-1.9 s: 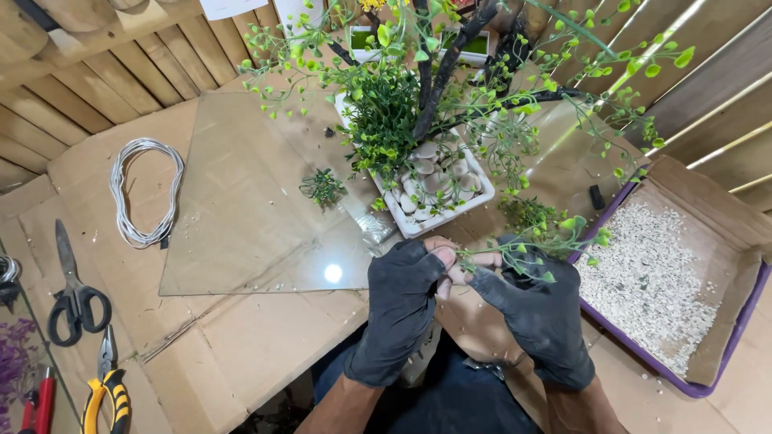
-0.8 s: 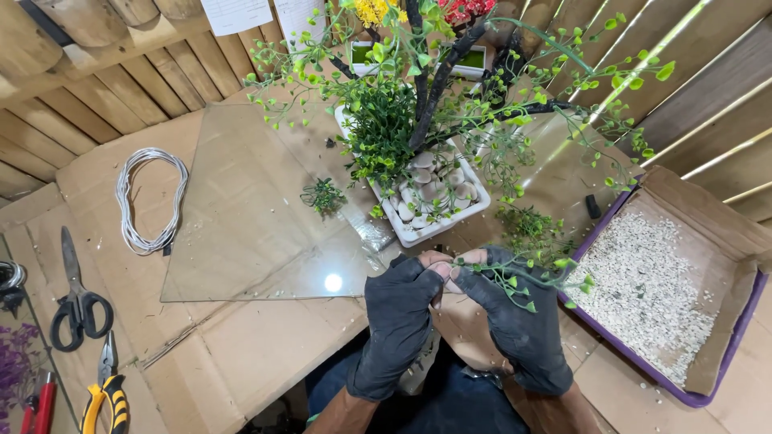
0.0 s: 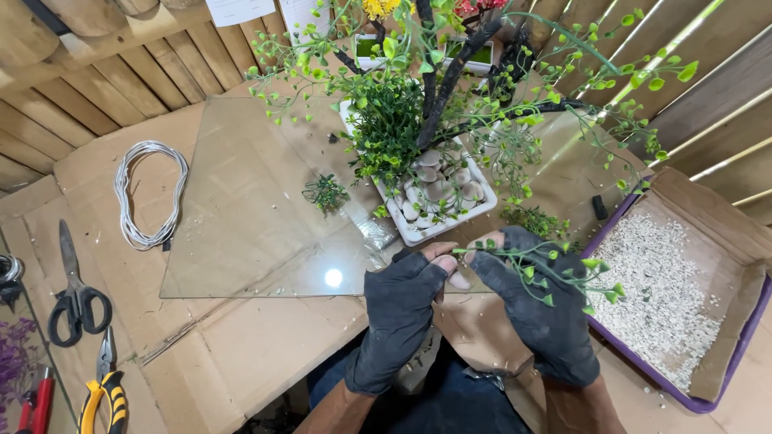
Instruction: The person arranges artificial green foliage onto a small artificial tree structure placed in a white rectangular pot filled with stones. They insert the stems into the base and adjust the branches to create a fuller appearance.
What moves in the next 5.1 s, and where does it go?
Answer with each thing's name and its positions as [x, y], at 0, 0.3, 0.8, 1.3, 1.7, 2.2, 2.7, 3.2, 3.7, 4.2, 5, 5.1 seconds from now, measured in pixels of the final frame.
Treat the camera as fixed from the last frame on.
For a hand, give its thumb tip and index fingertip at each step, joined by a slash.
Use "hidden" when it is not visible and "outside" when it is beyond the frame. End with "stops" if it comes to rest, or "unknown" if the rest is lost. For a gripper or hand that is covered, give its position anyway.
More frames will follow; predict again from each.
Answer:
green artificial sprig with round leaves: [540, 270] [538, 198] [500, 168] [508, 163] [505, 164] [497, 166] [495, 165] [485, 167] [481, 164] [473, 169] [465, 192] [465, 192]
left hand: [445, 258]/[449, 244] [385, 245]/[394, 244] [373, 248]/[375, 240] [386, 259]/[384, 251] [390, 259]/[387, 255] [393, 260]/[390, 259] [392, 260]/[390, 255] [397, 232]/[432, 217] [460, 192]/[435, 187] [444, 199]/[423, 187] [453, 210]/[433, 195] [469, 216]/[457, 185]
right hand: [494, 265]/[480, 251] [479, 191]/[489, 186] [446, 163]/[465, 151] [457, 150]/[488, 140] [461, 154]/[488, 144] [469, 165]/[487, 144] [507, 165]/[496, 144] [476, 168]/[481, 149] [454, 152]/[462, 140] [443, 155]/[468, 141] [476, 192]/[480, 162] [474, 193]/[479, 165]

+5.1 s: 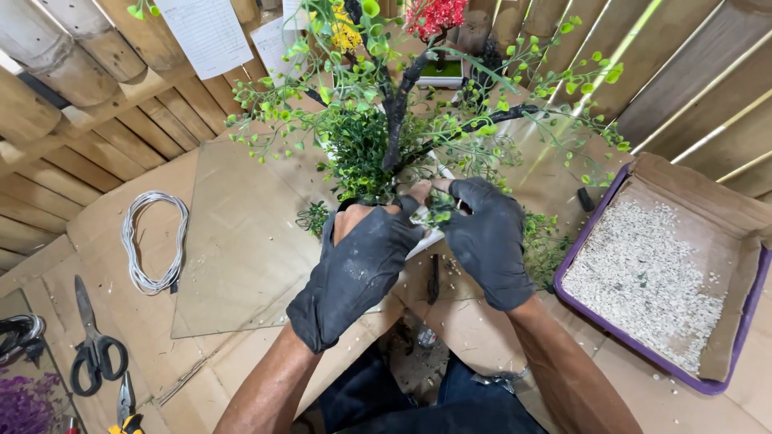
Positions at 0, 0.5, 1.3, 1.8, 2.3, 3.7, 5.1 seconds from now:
green artificial sprig with round leaves: [432, 207] [447, 202] [447, 202] [447, 202] [447, 202] [447, 202] hidden
green artificial sprig with round leaves: hidden hidden hidden hidden hidden [522, 239] [572, 277]
left hand: [436, 230]/[423, 201] [423, 231]/[407, 216] [371, 264]/[372, 253] [374, 277]/[372, 283] [394, 306]/[397, 277] [466, 285]/[468, 272] [484, 291]/[504, 272]
right hand: [442, 206]/[443, 180] [463, 207]/[469, 183] [541, 217]/[544, 194] [587, 226]/[592, 206] [520, 262]/[552, 271] [548, 249]/[536, 265] [553, 290]/[552, 280]

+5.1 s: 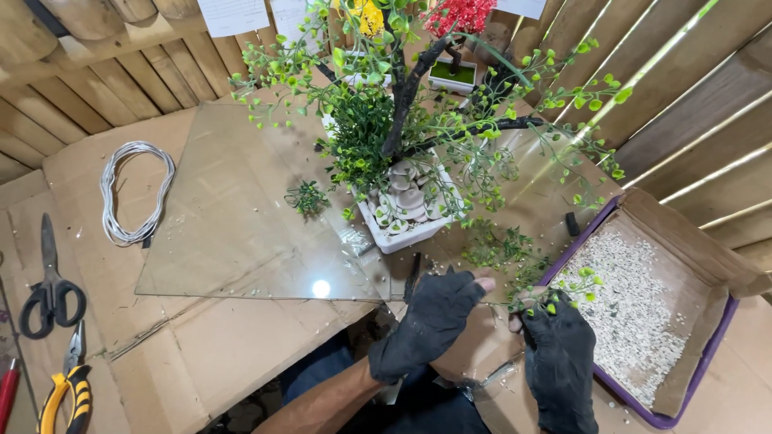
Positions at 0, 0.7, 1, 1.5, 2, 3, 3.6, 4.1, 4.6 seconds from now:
green artificial sprig with round leaves: [552, 293] [544, 303] [526, 299] [490, 267] [473, 175] [458, 176] [484, 175] [462, 160] [452, 164]
left hand: [464, 295]/[487, 279] [450, 325]/[447, 312] [432, 311]/[438, 295] [393, 277]/[404, 256] [361, 178]/[353, 146] [370, 168]/[379, 132] [379, 173]/[392, 117] [386, 168]/[391, 131] [393, 166]/[385, 127]
right hand: [533, 302]/[533, 293] [486, 305]/[485, 293] [457, 312]/[448, 309] [432, 271]/[427, 264] [419, 158]/[418, 178] [407, 162]/[419, 167] [439, 196]/[436, 170] [404, 175]/[463, 185] [405, 213]/[430, 194]

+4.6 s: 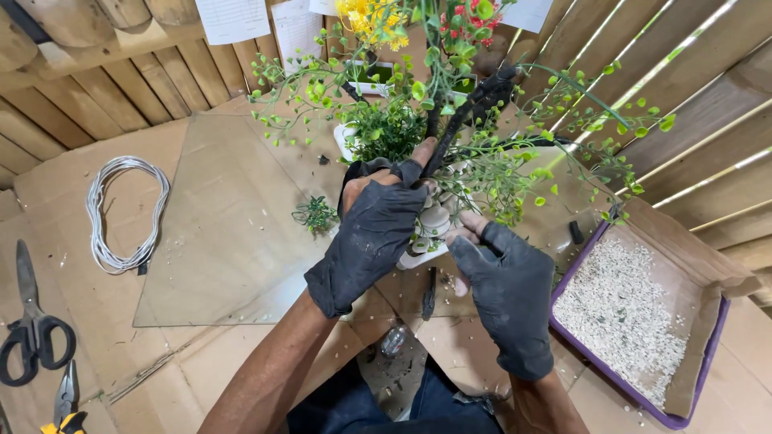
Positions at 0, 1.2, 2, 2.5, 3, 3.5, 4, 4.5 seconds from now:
green artificial sprig with round leaves: hidden hidden hidden hidden hidden hidden [506, 253] [527, 270]
left hand: [425, 186]/[422, 148] [389, 206]/[393, 187] [365, 278]/[358, 269] [356, 288]/[349, 275] [354, 290]/[346, 278] [354, 288]/[344, 275] [355, 290]/[346, 276] [404, 327]/[409, 308]
right hand: [451, 239]/[470, 216] [516, 314]/[515, 326] [511, 316]/[513, 334] [496, 297]/[510, 301] [494, 280]/[499, 268] [495, 280]/[499, 267] [521, 267]/[526, 259] [561, 290]/[559, 288]

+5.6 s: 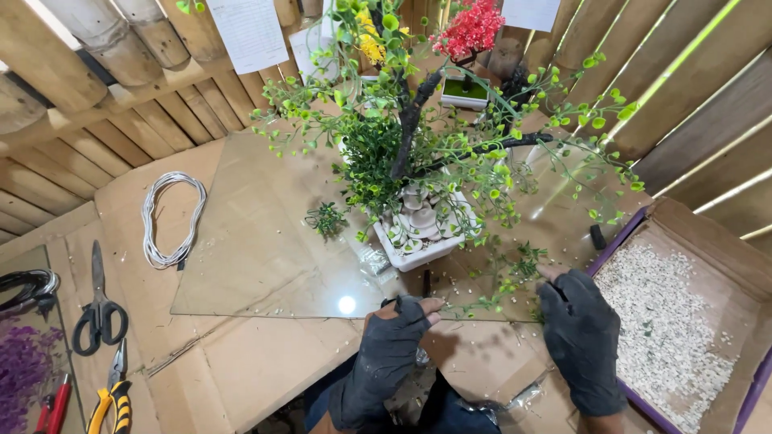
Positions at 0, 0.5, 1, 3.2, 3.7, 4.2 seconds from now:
green artificial sprig with round leaves: [497, 293] [519, 334] [484, 310] [500, 340] [663, 314] [687, 112]
left hand: [425, 313]/[433, 302] [453, 333]/[446, 291] [441, 345]/[445, 318] [431, 350]/[429, 320] [378, 277]/[375, 240] [413, 154]/[403, 115]
right hand: [542, 285]/[545, 289] [470, 351]/[493, 310] [460, 343]/[464, 349] [451, 349]/[459, 333] [545, 288]/[533, 301] [572, 109]/[555, 121]

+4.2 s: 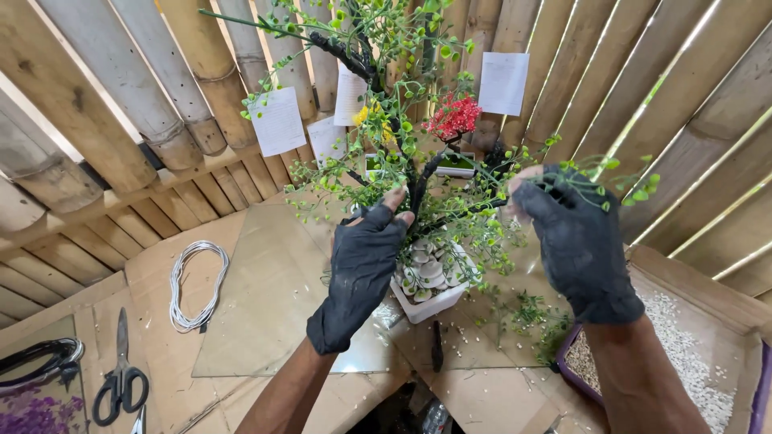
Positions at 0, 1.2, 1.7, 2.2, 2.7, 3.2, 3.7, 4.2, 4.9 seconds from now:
green artificial sprig with round leaves: [594, 183] [461, 78] [454, 81] [450, 76] [446, 79] [439, 80] [441, 82] [437, 80] [434, 79]
left hand: [411, 219]/[401, 190] [371, 188]/[407, 177] [431, 181]/[430, 163] [450, 203]/[445, 179] [445, 207]/[449, 184] [419, 199]/[438, 175] [392, 188]/[421, 165] [394, 182]/[422, 164] [384, 194]/[410, 171]
right hand: [520, 184]/[511, 192] [436, 146]/[433, 138] [437, 149]/[437, 152] [442, 147]/[461, 159] [436, 148]/[454, 163] [427, 154]/[430, 166] [436, 152]/[439, 162] [433, 149]/[443, 163] [485, 172]/[471, 158]

